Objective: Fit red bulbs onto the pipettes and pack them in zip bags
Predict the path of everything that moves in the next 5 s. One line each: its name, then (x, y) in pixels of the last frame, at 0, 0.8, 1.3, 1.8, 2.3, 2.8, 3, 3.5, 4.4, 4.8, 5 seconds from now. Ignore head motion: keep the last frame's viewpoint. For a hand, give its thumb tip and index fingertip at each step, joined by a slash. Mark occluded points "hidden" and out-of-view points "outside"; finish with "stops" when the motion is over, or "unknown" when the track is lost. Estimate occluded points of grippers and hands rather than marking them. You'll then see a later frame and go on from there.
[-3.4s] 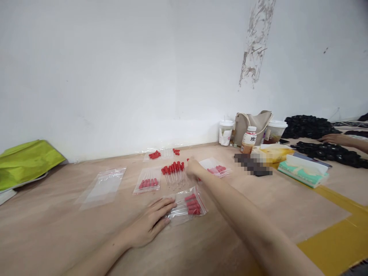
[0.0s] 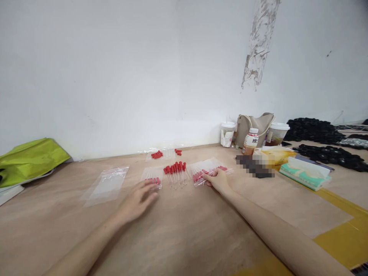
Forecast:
clear zip bag: hidden (129, 174) (194, 223) (189, 214) (188, 213) (187, 210) stops
pipette with red bulb: hidden hidden hidden hidden (187, 172) (207, 170) (212, 183) (198, 199) (187, 211) stops
left hand: (154, 193)/(157, 186) (123, 182)/(122, 187) (175, 237)/(182, 210) (176, 229)/(184, 211) (176, 232)/(185, 213) (174, 226)/(182, 211) (175, 226)/(183, 210) (176, 226)/(182, 202) (169, 220)/(178, 212) (166, 217)/(179, 211) (167, 217)/(180, 212)
right hand: (203, 174)/(212, 177) (208, 174)/(213, 181) (205, 177)/(212, 182) (202, 178)/(205, 182) (183, 165)/(185, 167) (209, 158)/(209, 157) (218, 170)/(220, 170) (207, 197)/(209, 194) (191, 167)/(192, 169) (185, 168)/(189, 168) (185, 169)/(187, 168)

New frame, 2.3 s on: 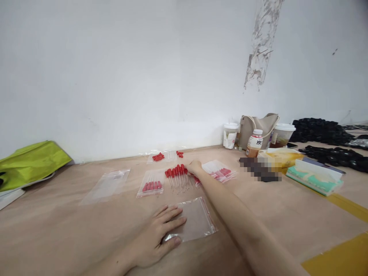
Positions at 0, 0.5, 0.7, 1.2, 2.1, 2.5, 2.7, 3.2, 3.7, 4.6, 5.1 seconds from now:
pipette with red bulb: (189, 174) (210, 173) (216, 187) (202, 204) (191, 217) stops
pipette with red bulb: hidden hidden hidden hidden hidden (189, 176) (189, 176) (219, 183) (209, 196) (190, 214) (190, 214)
left hand: (179, 240)/(188, 219) (177, 233)/(185, 216) (177, 233)/(186, 216) (178, 233)/(184, 207) (171, 226)/(181, 218) (168, 223)/(182, 217) (169, 223)/(182, 218) (174, 227)/(182, 217) (173, 228)/(181, 210) (174, 228)/(183, 212) (174, 228)/(183, 212)
right hand: (185, 167)/(187, 170) (212, 160)/(212, 159) (222, 173)/(224, 173) (211, 202)/(213, 199) (193, 170)/(195, 171) (187, 171)/(191, 170) (187, 171)/(189, 170) (223, 166)/(223, 167) (218, 186)/(221, 189) (206, 192)/(206, 194) (184, 167)/(182, 170)

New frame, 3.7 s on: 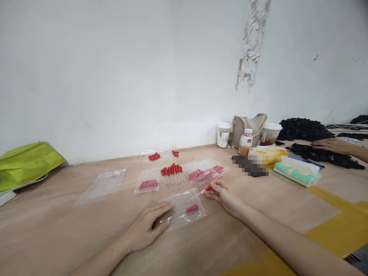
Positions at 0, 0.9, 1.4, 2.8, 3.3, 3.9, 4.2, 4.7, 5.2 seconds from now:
pipette with red bulb: (202, 192) (184, 209) (184, 209) (184, 209) (184, 209) hidden hidden hidden hidden
pipette with red bulb: hidden hidden (182, 173) (216, 185) (208, 193) (189, 203) (183, 204) hidden hidden
right hand: (210, 182)/(214, 185) (199, 188)/(200, 190) (179, 166)/(178, 169) (223, 173)/(226, 174) (215, 181)/(217, 181) (200, 200)/(198, 198) (202, 194)/(199, 191) (180, 166)/(178, 168) (178, 169)/(179, 169)

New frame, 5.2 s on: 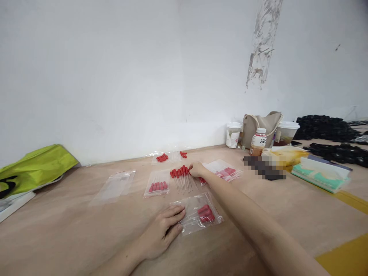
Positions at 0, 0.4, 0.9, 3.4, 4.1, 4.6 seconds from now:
pipette with red bulb: (192, 174) (206, 164) (226, 187) (194, 205) (194, 205) hidden
pipette with red bulb: hidden hidden hidden hidden (218, 187) (205, 198)
right hand: (187, 170)/(188, 170) (205, 161)/(204, 157) (228, 177)/(229, 175) unknown

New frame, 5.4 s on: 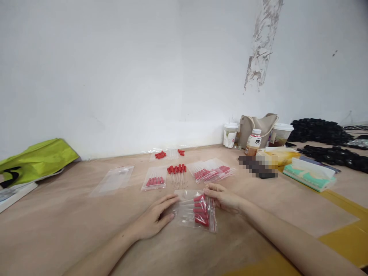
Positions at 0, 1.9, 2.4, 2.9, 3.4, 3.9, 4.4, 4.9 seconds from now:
clear zip bag: (195, 210) (152, 178) stops
clear zip bag: hidden (118, 172) (184, 211) (180, 208) (181, 208) (182, 207) (184, 207) (186, 207)
pipette with red bulb: hidden hidden hidden (185, 172) (200, 171) (205, 190) (190, 202) (188, 204)
left hand: (172, 215)/(181, 199) (115, 176)/(116, 172) (171, 229)/(178, 207) (162, 219)/(171, 207) (164, 223)/(172, 207) (167, 222)/(173, 204) unknown
right hand: (204, 192)/(208, 194) (207, 195)/(207, 192) (201, 191)/(203, 192) (183, 166)/(182, 168) (206, 159)/(206, 160) (212, 176)/(216, 180) (201, 202)/(202, 195) (205, 182)/(203, 182)

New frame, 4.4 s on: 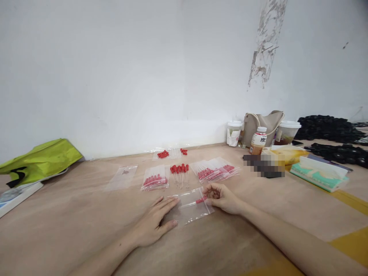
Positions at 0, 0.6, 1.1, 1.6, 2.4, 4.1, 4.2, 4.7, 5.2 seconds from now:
pipette with red bulb: hidden hidden (189, 172) (195, 163) (219, 184) (190, 197) stops
pipette with red bulb: hidden hidden hidden hidden hidden (193, 170) (196, 172) (218, 183) (202, 196)
right hand: (205, 202)/(206, 195) (209, 182)/(207, 182) (187, 167)/(187, 168) (193, 159)/(193, 159) (224, 178)/(228, 175) (187, 168)/(186, 160) unknown

